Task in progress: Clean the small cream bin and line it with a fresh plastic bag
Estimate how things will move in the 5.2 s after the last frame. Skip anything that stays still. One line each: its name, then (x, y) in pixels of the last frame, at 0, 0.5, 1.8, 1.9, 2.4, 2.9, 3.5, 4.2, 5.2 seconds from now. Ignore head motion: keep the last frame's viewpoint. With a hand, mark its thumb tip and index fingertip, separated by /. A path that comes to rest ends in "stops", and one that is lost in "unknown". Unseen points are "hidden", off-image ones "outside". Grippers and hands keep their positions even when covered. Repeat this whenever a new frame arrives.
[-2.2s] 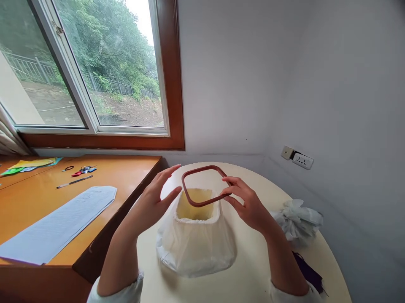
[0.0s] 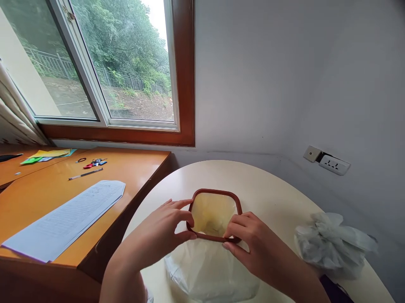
brown plastic bin rim: (215, 215) (217, 215) (214, 218) (214, 217) (213, 215) (241, 183) (283, 181) stops
small cream bin: (213, 240) (213, 240) (213, 240) (213, 240) (212, 237) (238, 201) (274, 198) (280, 204) (280, 204)
translucent white bin liner: (210, 265) (210, 265) (210, 265) (210, 265) (208, 259) (230, 212) (259, 203) (270, 210) (270, 210)
left hand: (200, 235)/(198, 232) (201, 235)/(199, 233) (194, 231)/(199, 213) (193, 231)/(198, 212) (197, 219)/(197, 194) (193, 221)/(195, 193) (193, 224)/(197, 196) (191, 227)/(196, 195) (211, 261)/(216, 226)
right hand: (229, 242)/(226, 247) (244, 210)/(233, 194) (233, 234)/(233, 196) (233, 234)/(232, 197) (225, 247)/(225, 245) (249, 200)/(250, 202) (279, 191)/(276, 189) (230, 232)/(228, 208) (226, 247)/(223, 226)

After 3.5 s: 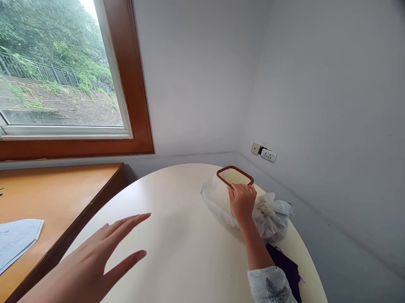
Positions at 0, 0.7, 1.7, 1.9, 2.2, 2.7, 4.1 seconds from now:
translucent white bin liner: (220, 201) (230, 205) stops
left hand: (143, 250)/(147, 215) (139, 255)/(145, 214) (172, 282)/(177, 240) (177, 279)/(182, 244) (179, 276)/(183, 245) (178, 275)/(183, 246) (177, 273)/(180, 251)
right hand: (231, 187)/(230, 186) (191, 241)/(187, 216) (189, 257)/(186, 235) (189, 257)/(186, 235) (189, 257)/(186, 236) (190, 258)/(186, 237) (192, 258)/(187, 239)

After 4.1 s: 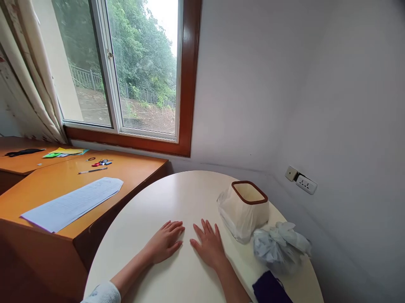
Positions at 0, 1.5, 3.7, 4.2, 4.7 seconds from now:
brown plastic bin rim: (249, 192) (248, 191) (186, 212) (184, 211) (206, 186)
small cream bin: (247, 210) (243, 208) (179, 225) (180, 230) (177, 230)
translucent white bin liner: (241, 216) (234, 217) (193, 248) stops
right hand: (193, 238)/(194, 225) (244, 201)/(242, 203) (191, 231)/(190, 233) (191, 224)/(191, 227) (206, 205)/(206, 204)

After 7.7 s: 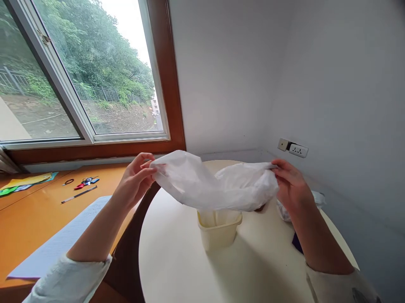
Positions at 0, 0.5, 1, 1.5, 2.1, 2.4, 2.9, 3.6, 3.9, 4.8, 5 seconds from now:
small cream bin: (220, 229) (220, 229) (220, 229) (220, 229) (220, 229) (220, 229) (215, 215) (215, 209) (224, 189) stops
translucent white bin liner: (214, 185) (195, 160) (184, 144) (181, 190) (178, 201) stops
knotted grey-white rubbish bag: (286, 210) (286, 210) (286, 210) (286, 210) (286, 210) (286, 210) (286, 210) (286, 210) (298, 200) (296, 193) (287, 214)
right hand: (273, 169)/(272, 164) (230, 165)/(226, 144) (225, 246)/(215, 228) (229, 232)/(222, 228) (234, 227)/(226, 219) (236, 227)/(241, 196) (229, 246)/(232, 216) (291, 203)/(287, 199) (293, 199)/(295, 193) (293, 188)/(294, 185) (280, 205)/(277, 201)

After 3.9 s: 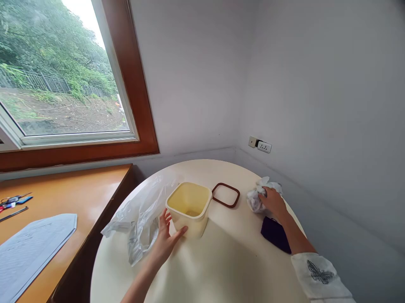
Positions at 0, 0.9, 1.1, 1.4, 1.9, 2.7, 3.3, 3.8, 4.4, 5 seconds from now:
knotted grey-white rubbish bag: (263, 196) (255, 194) (243, 219) (228, 244) (210, 242) (210, 243) (210, 243) (209, 238) (210, 240) (211, 245)
left hand: (185, 224)/(170, 207) (196, 248)/(196, 249) (198, 247)/(198, 242) (191, 229)/(192, 227) (201, 219)/(200, 216) (210, 229)/(209, 228) (211, 230)/(208, 229) (208, 227)/(204, 227) (205, 224)/(199, 224) (204, 225)/(203, 225)
right hand: (261, 193)/(262, 187) (259, 185)/(260, 182) (248, 203)/(246, 199) (232, 221)/(233, 223) (212, 221)/(221, 230) (216, 226)/(214, 223) (218, 225)/(220, 227) (213, 232)/(210, 222) (219, 236)/(218, 241) (213, 236)/(212, 229)

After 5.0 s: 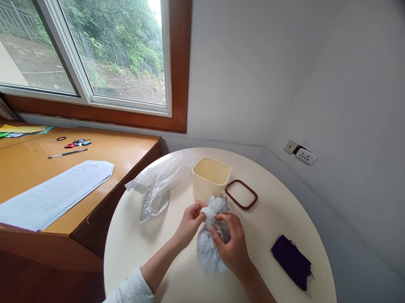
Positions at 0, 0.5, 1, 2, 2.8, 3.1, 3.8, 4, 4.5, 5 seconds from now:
knotted grey-white rubbish bag: (213, 240) (214, 244) (213, 246) (214, 255) (215, 253) (215, 251) (216, 243) (215, 243) (216, 240) (214, 248)
left hand: (210, 214)/(209, 213) (214, 217)/(215, 220) (214, 214)/(213, 214) (214, 217)/(214, 218) (212, 214)/(213, 212) (212, 212)/(210, 210) (204, 206)/(209, 206) (205, 209)/(210, 206) (201, 214)/(199, 215) (211, 210)/(216, 209)
right hand: (216, 228)/(217, 221) (222, 220)/(219, 217) (220, 219)/(218, 220) (220, 219)/(215, 218) (223, 223)/(222, 216) (221, 230)/(224, 210) (242, 216)/(246, 206) (235, 227)/(227, 220) (236, 218)/(232, 209) (221, 231)/(216, 221)

